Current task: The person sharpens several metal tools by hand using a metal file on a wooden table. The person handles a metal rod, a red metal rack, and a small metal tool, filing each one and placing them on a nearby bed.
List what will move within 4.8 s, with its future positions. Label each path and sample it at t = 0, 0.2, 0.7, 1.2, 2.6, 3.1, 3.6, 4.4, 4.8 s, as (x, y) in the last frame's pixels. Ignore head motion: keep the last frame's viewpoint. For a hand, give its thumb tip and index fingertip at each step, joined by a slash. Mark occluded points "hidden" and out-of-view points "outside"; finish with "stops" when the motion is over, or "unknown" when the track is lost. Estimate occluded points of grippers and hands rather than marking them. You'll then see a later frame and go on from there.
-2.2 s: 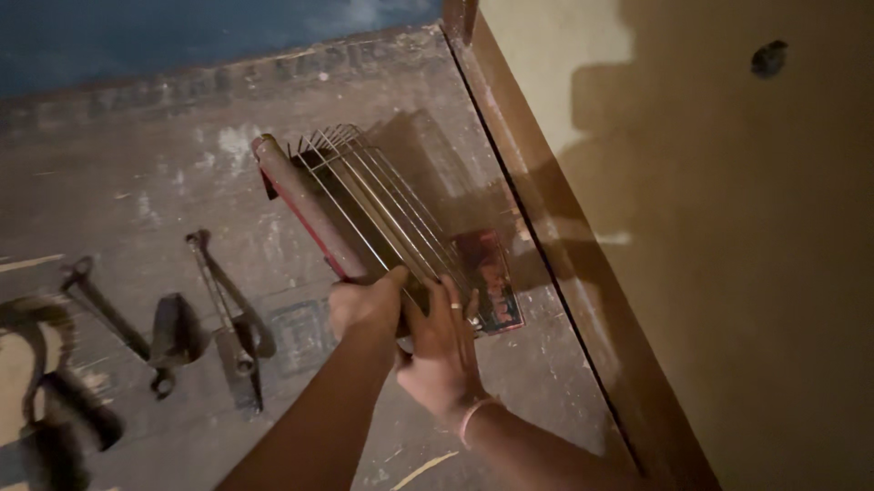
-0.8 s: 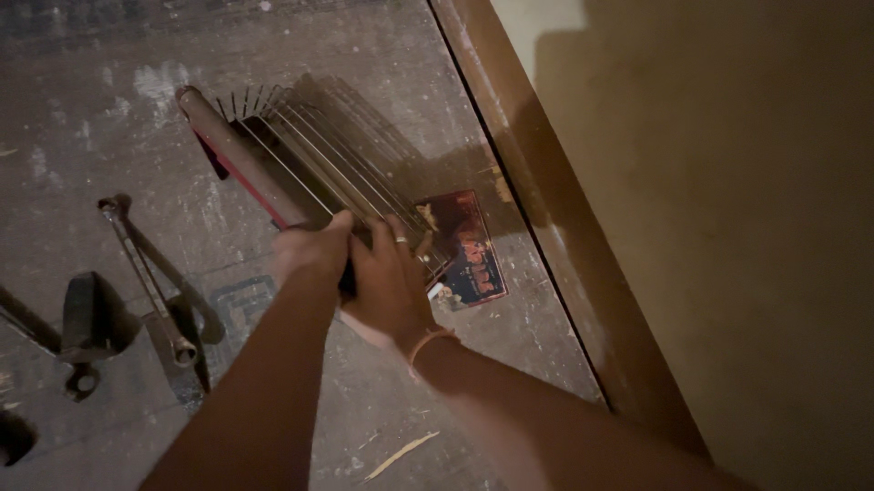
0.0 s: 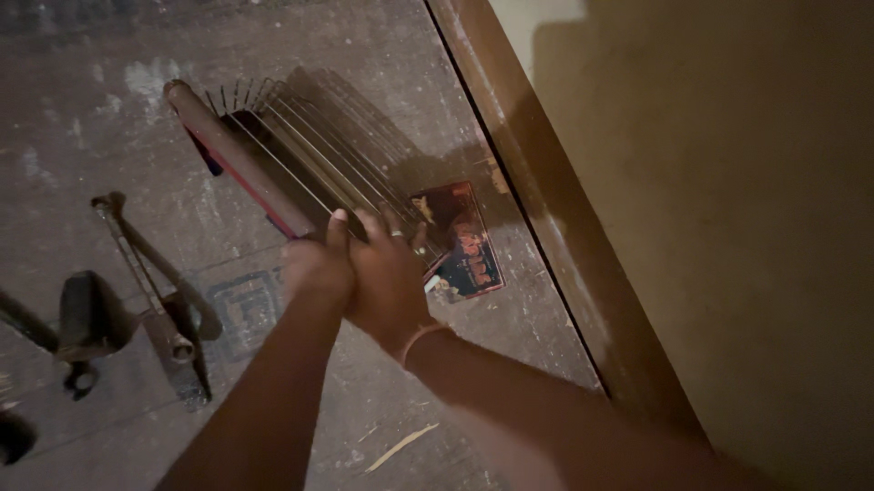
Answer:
red metal heater with wire grille: (295, 180) (295, 178) (286, 164) (283, 165) (307, 117) stops
left hand: (342, 213)/(305, 249) (342, 211)/(309, 247) (322, 194)/(290, 224) (321, 199)/(284, 231) outside unknown
right hand: (322, 270)/(333, 234) (325, 268)/(333, 231) (297, 257)/(311, 220) (289, 267)/(315, 235) (85, 34)/(88, 115) unknown

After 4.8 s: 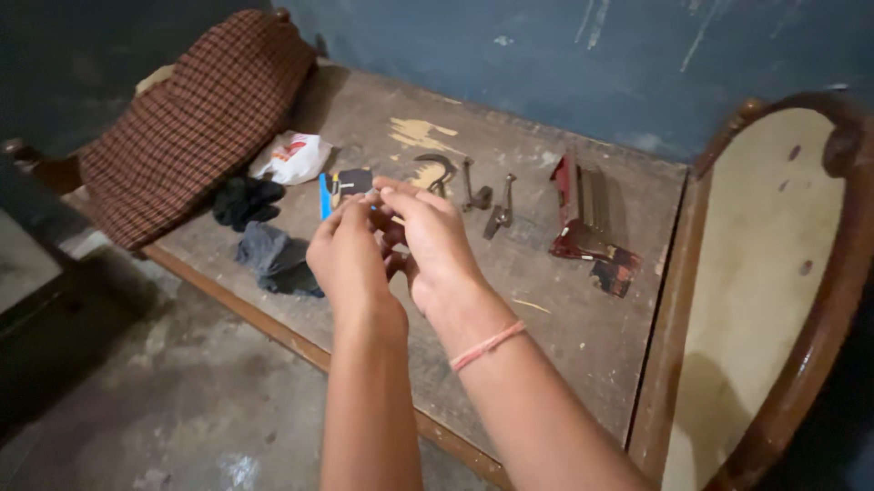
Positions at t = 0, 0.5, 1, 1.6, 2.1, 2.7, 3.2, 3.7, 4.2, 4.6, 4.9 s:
left hand: (362, 197)/(367, 194) (227, 283)/(239, 274) outside outside outside outside outside outside outside outside outside
right hand: (390, 193)/(377, 185) (259, 271)/(244, 264) outside outside outside outside outside outside outside outside outside

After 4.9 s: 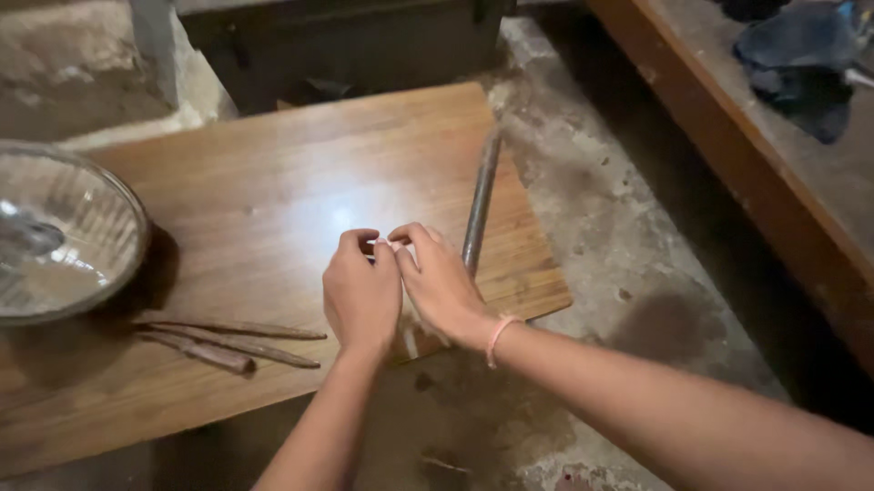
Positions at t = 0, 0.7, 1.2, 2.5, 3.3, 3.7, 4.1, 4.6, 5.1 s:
thick dark metal rod: (477, 221) (477, 221) (477, 221) (477, 221) (477, 221) (487, 206) (544, 146) hidden hidden
left hand: (382, 244)/(371, 240) (412, 284)/(375, 252) (416, 283)/(375, 250) (479, 314)/(442, 269) (468, 301)/(448, 270) (467, 283)/(461, 273) (532, 200)/(519, 223) unknown
right hand: (400, 246)/(397, 239) (433, 256)/(424, 231) (456, 272)/(458, 236) (449, 276)/(448, 233) (449, 274)/(450, 233) (455, 256)/(451, 219) (498, 151)/(484, 170) unknown

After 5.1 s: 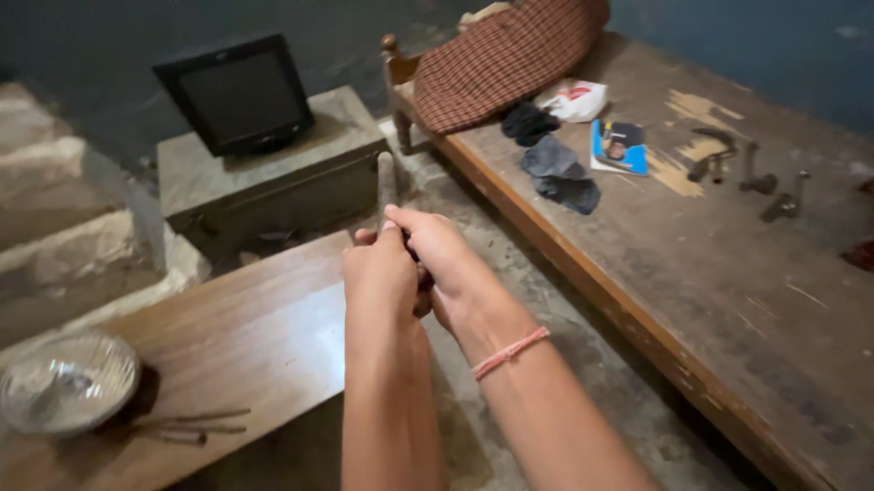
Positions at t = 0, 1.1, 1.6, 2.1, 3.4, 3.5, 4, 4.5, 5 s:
thick dark metal rod: (388, 211) (575, 180) (700, 164) (701, 128) (798, 78) (811, 78) (838, 69) (821, 58) (864, 63)
left hand: (389, 221)/(402, 241) (565, 198)/(573, 227) (676, 184)/(679, 206) (687, 142)/(676, 164) (776, 95)/(759, 116) (791, 96)/(780, 117) (822, 81)/(819, 99) (807, 72)/(809, 88) (839, 85)/(839, 100)
right hand: (388, 204)/(361, 236) (574, 182)/(530, 208) (697, 177)/(652, 196) (697, 147)/(657, 162) (774, 95)/(745, 110) (781, 92)/(756, 107) (819, 81)/(788, 95) (808, 70)/(778, 80) (849, 78)/(816, 87)

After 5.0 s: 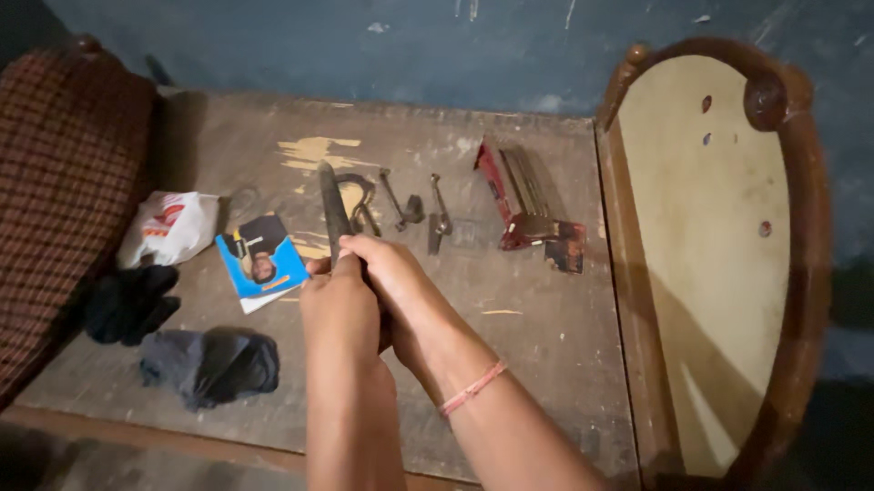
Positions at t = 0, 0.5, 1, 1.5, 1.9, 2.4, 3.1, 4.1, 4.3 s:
thick dark metal rod: (340, 235) (415, 177) (437, 159) (427, 165) (427, 190) (434, 217) (440, 225) stops
left hand: (345, 249)/(363, 263) (414, 201)/(432, 213) (443, 176)/(454, 185) (432, 187)/(438, 193) (433, 205)/(433, 210) (439, 229)/(439, 235) (446, 243)/(442, 249) (446, 254)/(441, 253) (446, 253)/(442, 254)
right hand: (346, 242)/(319, 274) (417, 180)/(398, 199) (436, 168)/(424, 180) (425, 180)/(423, 187) (425, 204)/(424, 208) (431, 232)/(434, 234) (447, 247)/(448, 243) (448, 252)/(450, 254) (451, 255)/(451, 256)

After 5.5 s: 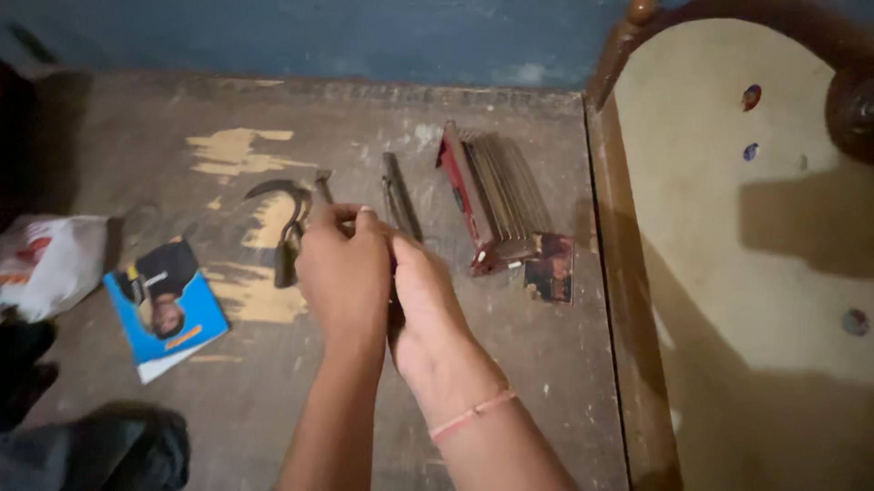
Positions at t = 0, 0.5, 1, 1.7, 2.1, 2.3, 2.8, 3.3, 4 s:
left hand: (365, 212)/(357, 213) (195, 403)/(226, 379) unknown
right hand: (383, 228)/(362, 232) (233, 423)/(183, 442) unknown

